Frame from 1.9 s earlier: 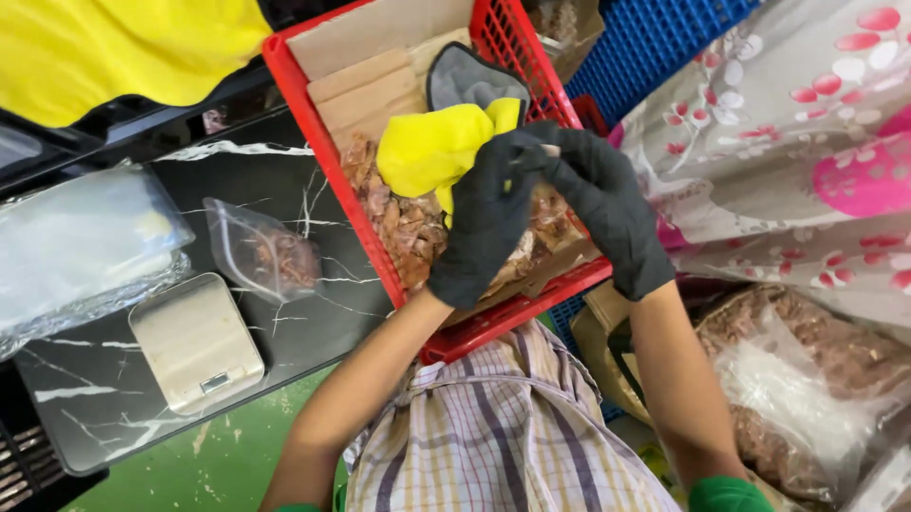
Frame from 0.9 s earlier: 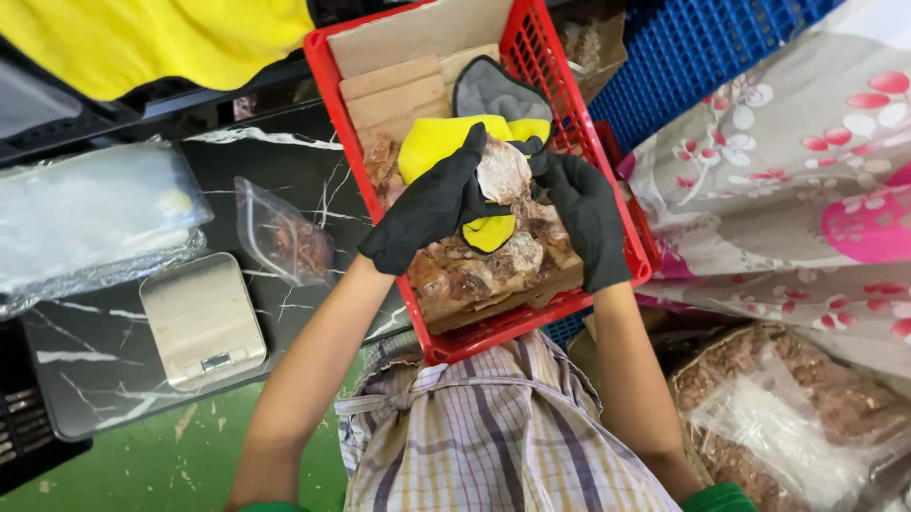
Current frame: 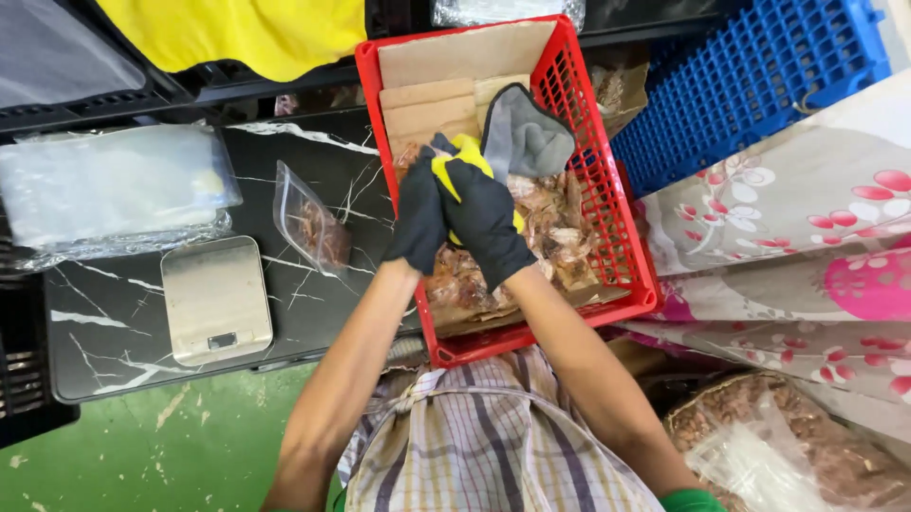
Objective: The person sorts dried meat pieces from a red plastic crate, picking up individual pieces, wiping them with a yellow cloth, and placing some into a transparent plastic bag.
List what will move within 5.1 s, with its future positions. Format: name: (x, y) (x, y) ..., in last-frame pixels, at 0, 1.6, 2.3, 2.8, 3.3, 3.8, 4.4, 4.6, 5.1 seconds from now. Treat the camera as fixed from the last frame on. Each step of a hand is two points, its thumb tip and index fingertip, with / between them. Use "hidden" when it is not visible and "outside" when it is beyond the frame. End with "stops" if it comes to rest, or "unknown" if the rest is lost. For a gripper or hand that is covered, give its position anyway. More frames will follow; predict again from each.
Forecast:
yellow and gray cloth: (477, 159) (479, 166) (510, 160) (510, 160) (510, 160) (510, 160) (503, 156) (496, 170) (494, 178)
round pale dried meat piece: (443, 156) hidden (520, 202) hidden hidden hidden hidden hidden hidden
broad pale dried meat piece: hidden hidden hidden hidden (531, 243) (489, 244) (468, 208) (471, 213) (480, 225)
left hand: (458, 137)/(468, 147) (478, 216)/(490, 192) (508, 188)/(525, 163) (532, 290)/(552, 259) (512, 241)/(508, 226) (502, 205)/(504, 193) (467, 201)/(467, 177) (478, 223)/(480, 199) (485, 221)/(487, 194)
right hand: (440, 178)/(451, 147) (471, 207)/(491, 190) (515, 205)/(512, 189) (695, 258)/(714, 256) (532, 260)/(539, 266) (501, 246)/(512, 241) (553, 161)/(554, 172) (469, 201)/(485, 190) (503, 171)/(511, 194)

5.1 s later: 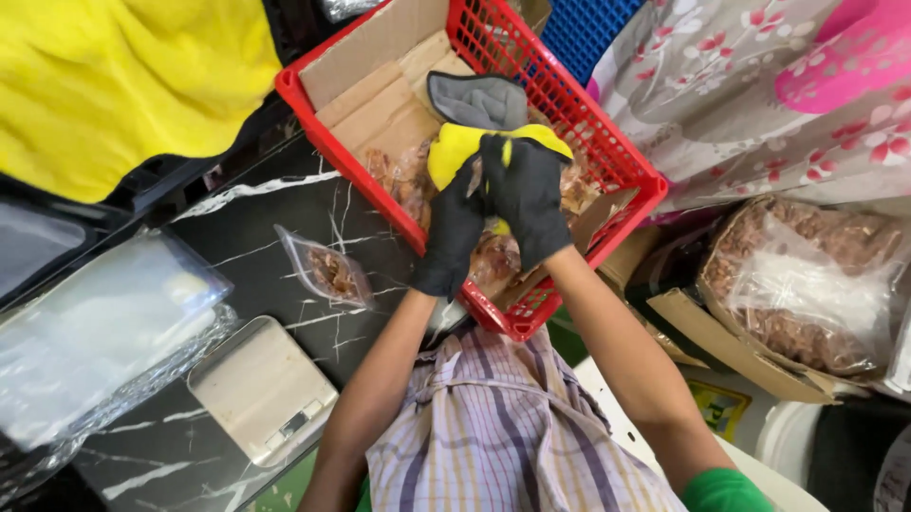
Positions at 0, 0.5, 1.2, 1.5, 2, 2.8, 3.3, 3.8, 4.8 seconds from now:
yellow and gray cloth: (484, 139) (491, 146) (496, 135) (478, 138) (502, 138) (511, 143) (484, 139) (485, 136) (472, 140)
broad pale dried meat piece: (491, 191) (502, 197) (504, 188) (491, 195) (495, 195) (519, 215) (503, 195) (488, 176) (500, 155)
left hand: (494, 185)/(484, 158) (505, 200)/(500, 177) (502, 188)/(490, 168) (498, 191)/(495, 175) (495, 185)/(472, 168) (511, 186)/(512, 165) (485, 178)/(479, 165) (470, 161)/(474, 155) (488, 137)/(494, 139)
right hand: (491, 128)/(502, 148) (564, 117)/(556, 144) (567, 114)/(557, 144) (516, 96)/(515, 125) (587, 135)/(571, 144) (546, 189)/(529, 159) (492, 149)/(507, 162) (519, 153)/(521, 160) (481, 159)/(489, 156)

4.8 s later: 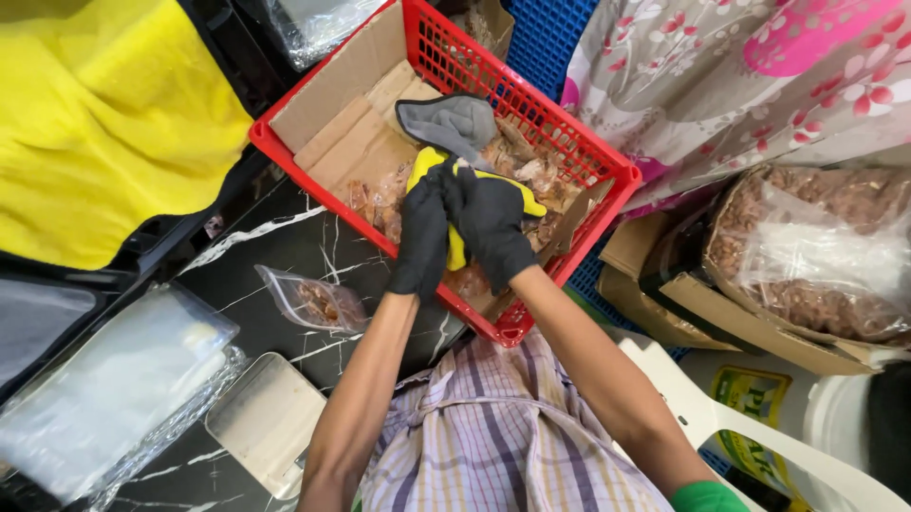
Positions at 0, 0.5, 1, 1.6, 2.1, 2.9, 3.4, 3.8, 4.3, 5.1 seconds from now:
yellow and gray cloth: (444, 156) (443, 152) (488, 165) (455, 161) (455, 161) (488, 191) (459, 145) (466, 147) (439, 146) (450, 151)
broad pale dried meat piece: (460, 168) (462, 172) (464, 177) (475, 217) (474, 198) (453, 173) (445, 174) (447, 173) (441, 177) (480, 198)
left hand: (444, 153)/(453, 153) (445, 155)/(453, 152) (474, 192)/(442, 163) (467, 169)/(472, 165) (495, 189)/(478, 177) (455, 160)/(432, 153) (452, 149)/(454, 160) (444, 148)/(444, 159) (458, 163)/(457, 176) (451, 202)/(443, 159)
right hand: (455, 173)/(465, 170) (462, 158)/(470, 152) (545, 108)/(524, 131) (488, 170)/(489, 159) (497, 157)/(499, 162) (532, 153)/(518, 153) (469, 161)/(476, 157) (475, 127)/(480, 138) (468, 156)/(478, 173) (508, 176)/(516, 167)

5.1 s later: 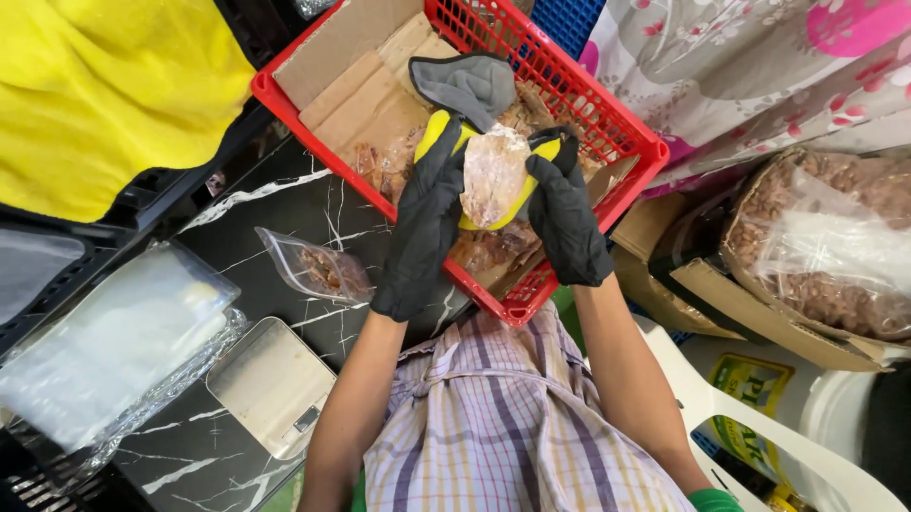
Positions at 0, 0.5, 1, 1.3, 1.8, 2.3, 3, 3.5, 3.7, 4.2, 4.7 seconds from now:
yellow and gray cloth: (463, 121) (459, 134) (460, 130) (457, 121) (464, 131) (467, 134) (456, 125) (459, 121) (457, 116) (452, 125) (445, 116)
broad pale dried meat piece: (492, 175) (491, 189) (460, 166) (470, 176) (475, 181) (465, 174) (505, 197) (509, 195) (499, 184) (500, 189) (522, 191)
left hand: (461, 178)/(455, 130) (506, 177)/(484, 147) (478, 144)/(467, 145) (470, 157)/(470, 153) (470, 155)/(465, 149) (485, 149)/(471, 148) (504, 181)/(495, 150) (504, 183)/(496, 151) (490, 167)/(476, 141) (499, 215)/(489, 156) (507, 161)/(520, 133)
right hand: (523, 153)/(532, 143) (514, 169)/(526, 146) (477, 160)/(487, 150) (516, 105)/(507, 99) (530, 134)/(528, 114) (489, 148)/(502, 153) (594, 121)/(594, 142) (522, 216)/(515, 191) (527, 186)/(536, 168) (545, 172)/(545, 144) (558, 170)/(564, 147)

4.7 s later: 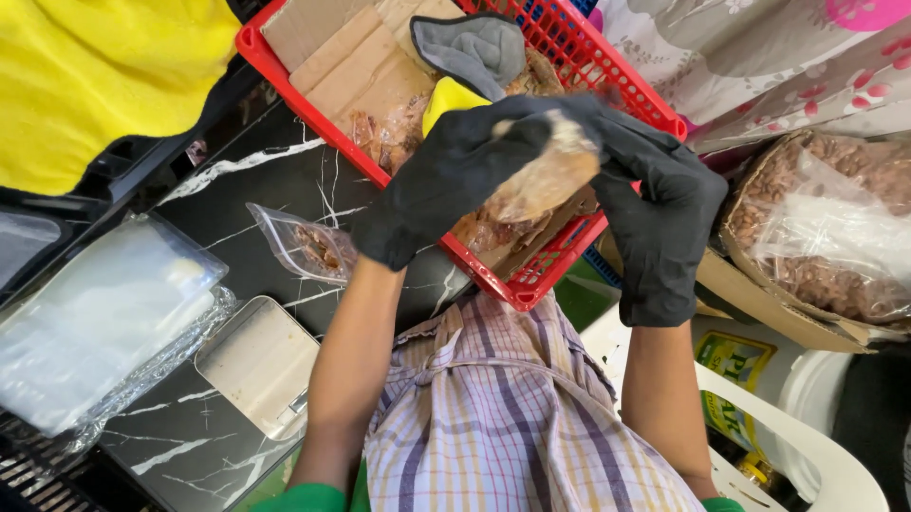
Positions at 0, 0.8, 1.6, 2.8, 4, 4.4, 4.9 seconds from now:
yellow and gray cloth: (467, 82) (537, 121) (470, 75) (537, 130) (484, 89) (493, 117) (539, 141)
broad pale dried meat piece: (544, 171) (503, 114) (491, 128) (500, 132) (491, 140) hidden hidden
left hand: (531, 137)/(545, 105) (494, 101)/(493, 69) (478, 110)/(474, 85) (483, 164)/(456, 111) (480, 143)/(466, 105) (596, 54)/(609, 3) (572, 89)/(559, 92)
right hand: (586, 148)/(596, 123) (632, 98)/(594, 119) (523, 64)/(515, 51) (556, 121)/(543, 138) (486, 180)/(476, 157) (560, 203)/(554, 183) (611, 203)/(600, 187)

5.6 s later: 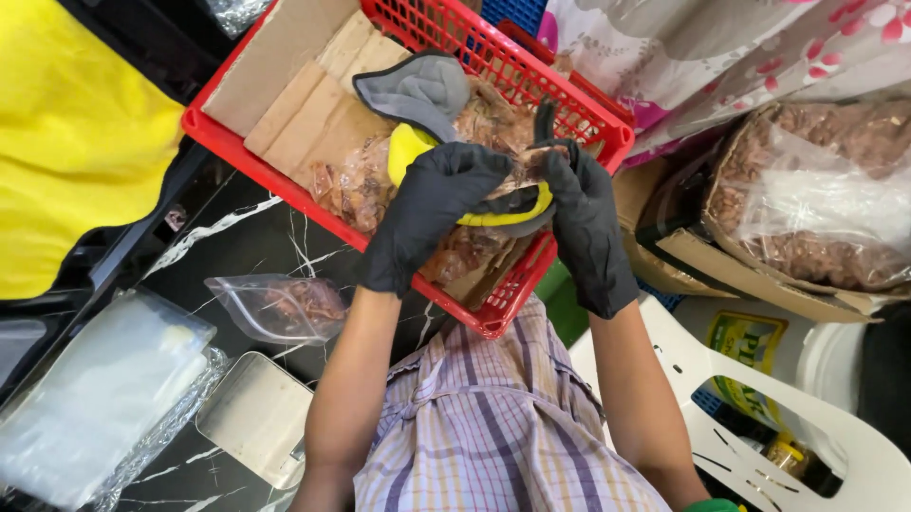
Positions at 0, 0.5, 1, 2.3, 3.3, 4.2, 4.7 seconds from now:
yellow and gray cloth: (434, 142) (425, 138) (412, 154) (554, 153) (448, 142) stops
tapered dried meat piece: (521, 168) (465, 217) (473, 253) hidden hidden hidden hidden
flat orange-brown dried meat piece: hidden hidden hidden hidden (479, 230) (501, 230) (512, 192)
left hand: (495, 157)/(495, 158) (401, 165)/(458, 148) (458, 207)/(492, 163) (545, 19)/outside (488, 193)/(479, 183) (461, 235)/(438, 198) (438, 209)/(420, 174)
right hand: (553, 148)/(539, 149) (479, 236)/(483, 198) (462, 283)/(492, 235) (725, 130)/(730, 119) (476, 229)/(479, 205) (539, 222)/(536, 209) (552, 181)/(557, 172)

